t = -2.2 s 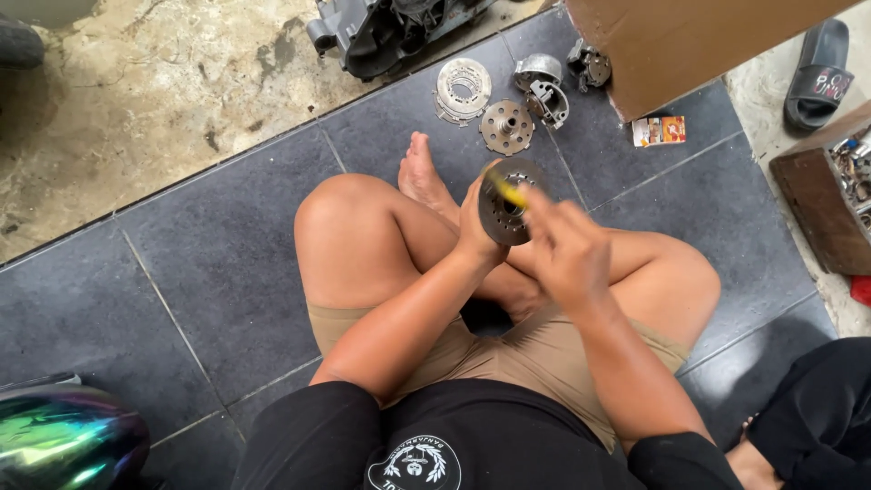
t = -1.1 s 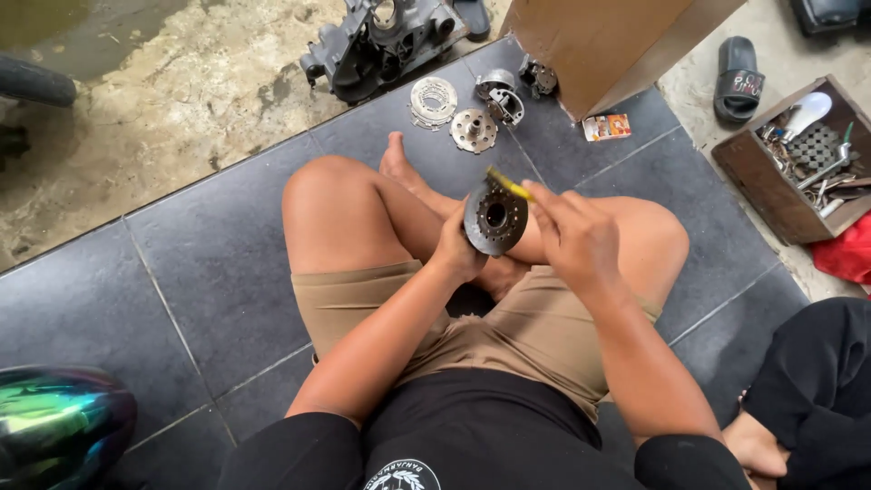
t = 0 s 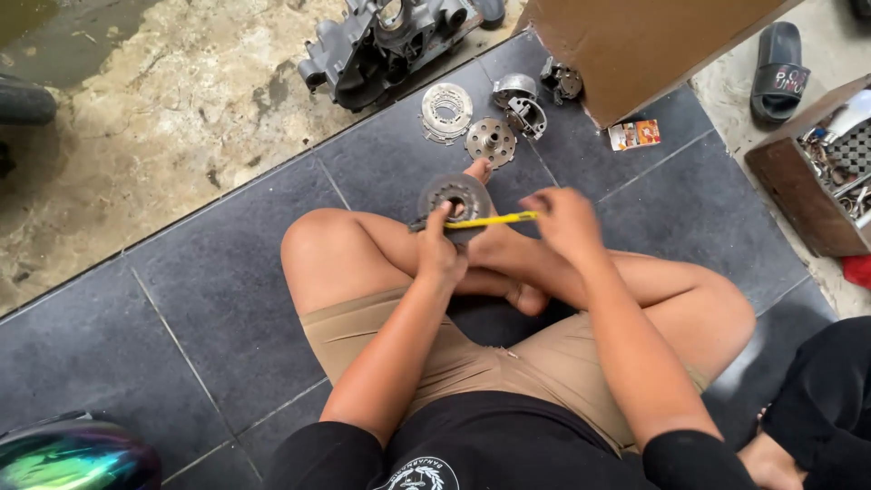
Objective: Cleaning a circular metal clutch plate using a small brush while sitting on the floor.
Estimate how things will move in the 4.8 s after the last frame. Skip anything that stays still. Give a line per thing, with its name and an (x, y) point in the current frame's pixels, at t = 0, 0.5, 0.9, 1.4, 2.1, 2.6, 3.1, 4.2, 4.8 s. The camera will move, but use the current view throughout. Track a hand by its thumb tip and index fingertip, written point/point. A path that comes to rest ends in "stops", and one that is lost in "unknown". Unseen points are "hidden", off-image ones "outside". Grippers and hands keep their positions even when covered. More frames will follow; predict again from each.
dark round metal clutch plate with central hub: (456, 208) (474, 196) (493, 202) (497, 214) (488, 229) (487, 229) (487, 225) (491, 226) (490, 218)
small yellow-handled wire brush: (479, 222) (494, 220) (491, 223) (520, 213) (503, 219) (504, 221) (513, 208) (518, 211) (500, 221)
left hand: (444, 199)/(451, 207) (467, 201)/(456, 188) (491, 200)/(483, 188) (469, 200)/(492, 196) (484, 210)/(491, 205) (466, 210)/(483, 215) (465, 211)/(480, 216) (479, 213)/(494, 201) (471, 207)/(471, 226)
right hand: (525, 202)/(533, 200) (457, 284)/(467, 266) (493, 239)/(499, 215) (530, 227)/(522, 207) (510, 236)/(501, 218) (510, 237)/(500, 218) (514, 233)/(507, 215) (521, 230)/(513, 212) (512, 237)/(500, 219)

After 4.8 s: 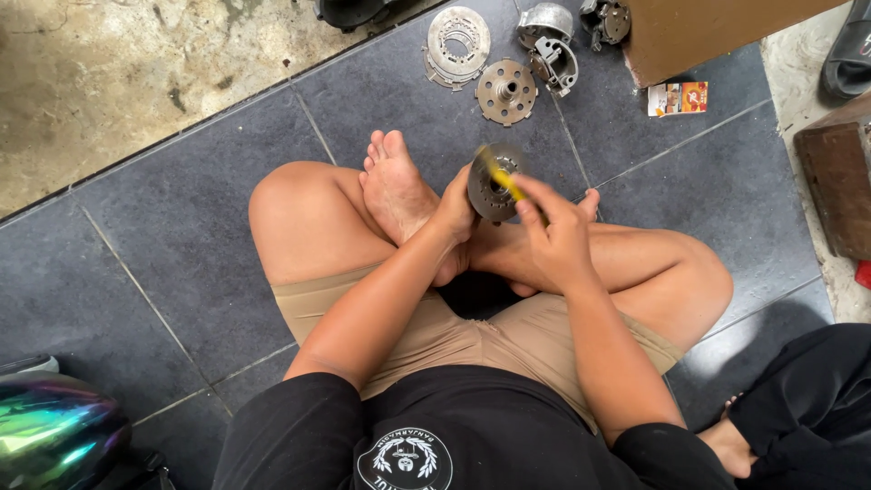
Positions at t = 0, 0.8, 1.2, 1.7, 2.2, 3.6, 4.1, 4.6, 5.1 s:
dark round metal clutch plate with central hub: (499, 182) (500, 191) (499, 191) (497, 187) (490, 181) (484, 182) (486, 187) (472, 175) (457, 160)
small yellow-handled wire brush: (510, 185) (502, 195) (524, 178) (517, 187) (502, 189) (511, 174) (515, 171) (495, 165) (470, 151)
left hand: (479, 166)/(476, 189) (487, 163)/(485, 179) (489, 165)/(489, 178) (489, 166)/(489, 174) (488, 165)/(489, 169) (489, 162)/(489, 159) (491, 163)/(490, 158) (478, 149)/(475, 138) (446, 138)/(447, 129)
right hand: (521, 206)/(511, 183) (521, 204)/(512, 184) (532, 198)/(524, 174) (526, 200)/(518, 178) (516, 205)/(506, 183) (510, 198)/(500, 172) (516, 195)/(511, 170) (503, 187)/(492, 162) (482, 174)/(469, 147)

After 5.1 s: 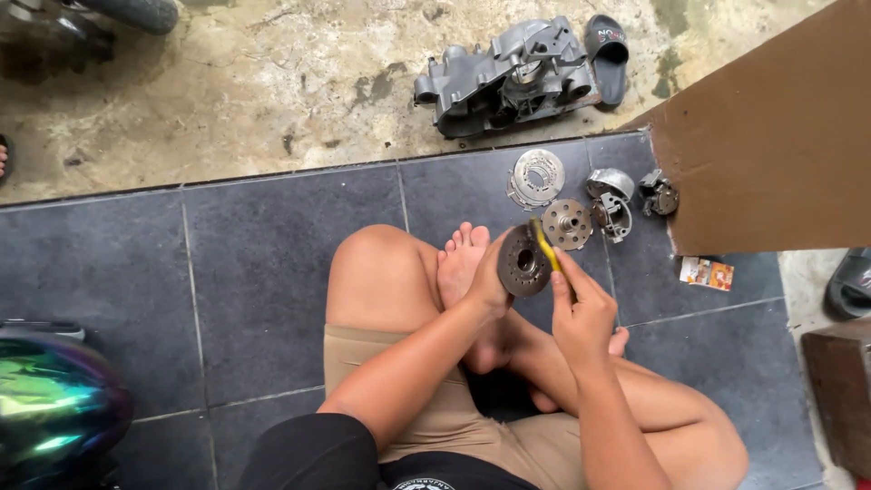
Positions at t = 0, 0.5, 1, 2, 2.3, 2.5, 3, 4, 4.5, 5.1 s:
dark round metal clutch plate with central hub: (524, 260) (525, 269) (528, 274) (535, 278) (537, 279) (540, 277) (546, 280) (540, 288) stops
small yellow-handled wire brush: (550, 256) (532, 269) (536, 278) (578, 323) (588, 320) (580, 321) (588, 311) stops
left hand: (521, 240)/(522, 233) (505, 240)/(518, 249) (516, 242)/(525, 253) (530, 251)/(530, 267) (531, 251)/(529, 267) (531, 250)/(528, 268) (533, 258)/(522, 277) (535, 261)/(524, 280) stops
right hand: (554, 278)/(549, 252) (540, 286)/(537, 263) (548, 290)/(546, 269) (574, 345)/(573, 320) (592, 335)/(590, 313) (580, 342)/(577, 321) (580, 321)/(578, 319) (581, 321)/(584, 324) stops

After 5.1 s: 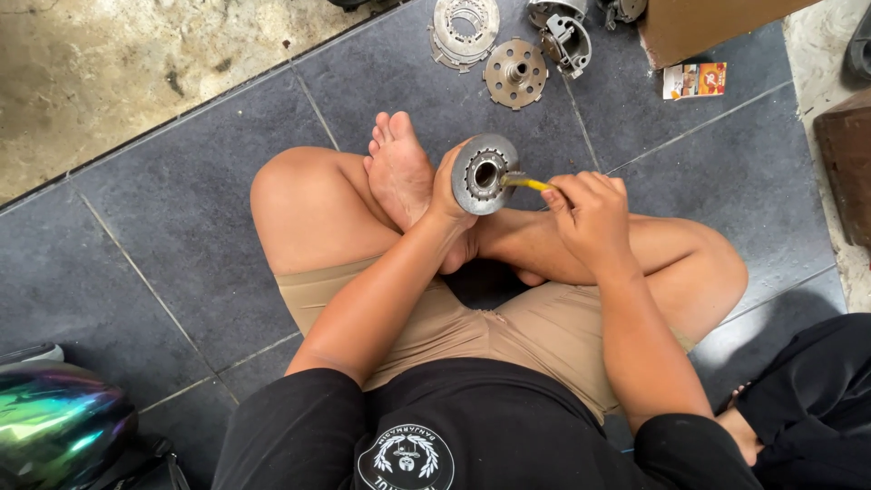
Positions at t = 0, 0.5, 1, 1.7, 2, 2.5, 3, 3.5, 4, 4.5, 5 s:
small yellow-handled wire brush: (542, 186) (537, 196) (532, 202) (541, 205) (552, 187) (549, 184) (551, 191) (549, 202) (549, 199) (551, 191) (545, 198)
left hand: (477, 148)/(469, 171) (481, 148)/(472, 171) (484, 147)/(475, 168) (487, 148)/(477, 169) (489, 150)/(480, 170) (492, 152)/(482, 170) (496, 153)/(486, 172) (500, 155)/(490, 172) stops
right hand: (538, 197)/(543, 197) (533, 203)/(536, 203) (533, 199)/(536, 206) (547, 202)/(543, 210) (554, 197)/(547, 205) (552, 188)/(547, 202) (556, 189)/(548, 201) (555, 195)/(548, 209) (557, 192)/(550, 207) (557, 192)/(552, 204) (550, 194)/(545, 204)

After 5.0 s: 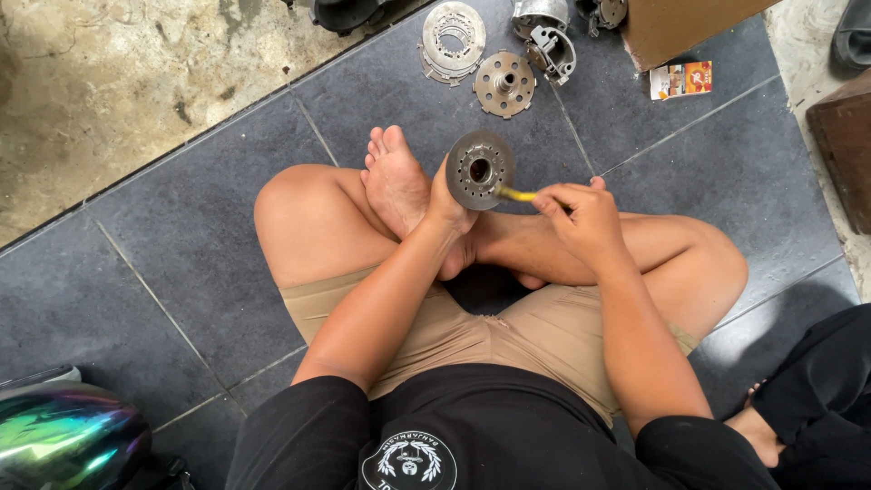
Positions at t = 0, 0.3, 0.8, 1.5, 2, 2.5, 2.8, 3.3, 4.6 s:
small yellow-handled wire brush: (535, 197) (539, 187) (540, 188) (539, 190) (541, 190) (541, 201) (548, 175) (537, 204) (537, 202)
left hand: (493, 160)/(485, 176) (495, 160)/(487, 176) (497, 161)/(488, 175) (500, 162)/(491, 175) (502, 162)/(493, 174) (503, 163)/(495, 175) (505, 163)/(496, 176) stops
right hand: (539, 193)/(536, 204) (542, 191)/(540, 201) (541, 191)/(537, 201) (542, 189)/(537, 201) (544, 187)/(540, 200) (542, 193)/(541, 207) (549, 181)/(548, 188) (534, 203)/(540, 207) (535, 203)/(543, 204)

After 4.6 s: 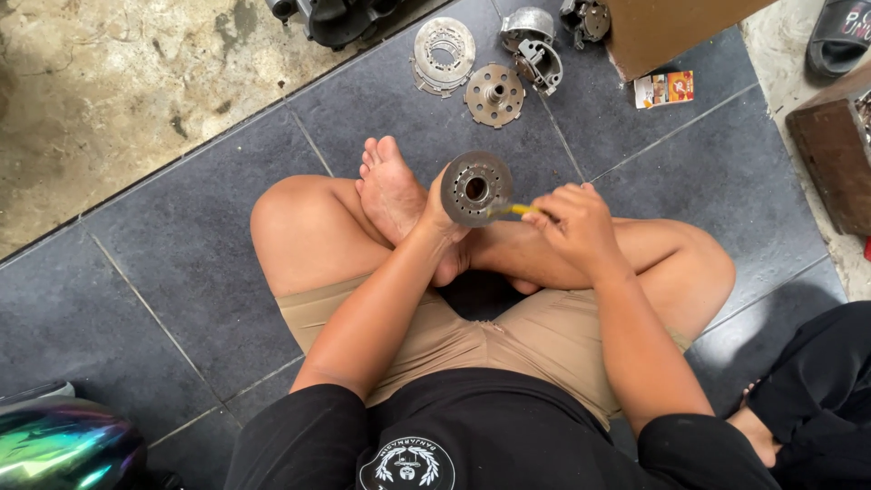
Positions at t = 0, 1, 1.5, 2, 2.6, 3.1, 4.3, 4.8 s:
dark round metal clutch plate with central hub: (476, 189) (477, 194) (473, 188) (479, 202) (475, 199) (474, 192) (489, 208) (489, 213)
small yellow-handled wire brush: (528, 210) (535, 195) (533, 210) (532, 197) (529, 197) (526, 200) (521, 196) (536, 193)
left hand: (500, 178)/(493, 188) (502, 181)/(496, 189) (501, 182)/(496, 190) (501, 184)/(496, 193) (500, 185)/(496, 193) (500, 184)/(496, 192) (491, 182)/(490, 199) (493, 189)/(492, 206)
right hand: (526, 211)/(535, 212) (535, 200)/(542, 206) (533, 210)/(540, 215) (533, 200)/(540, 206) (531, 199)/(538, 207) (530, 200)/(537, 209) (527, 195)/(530, 204) (540, 194)/(540, 204)

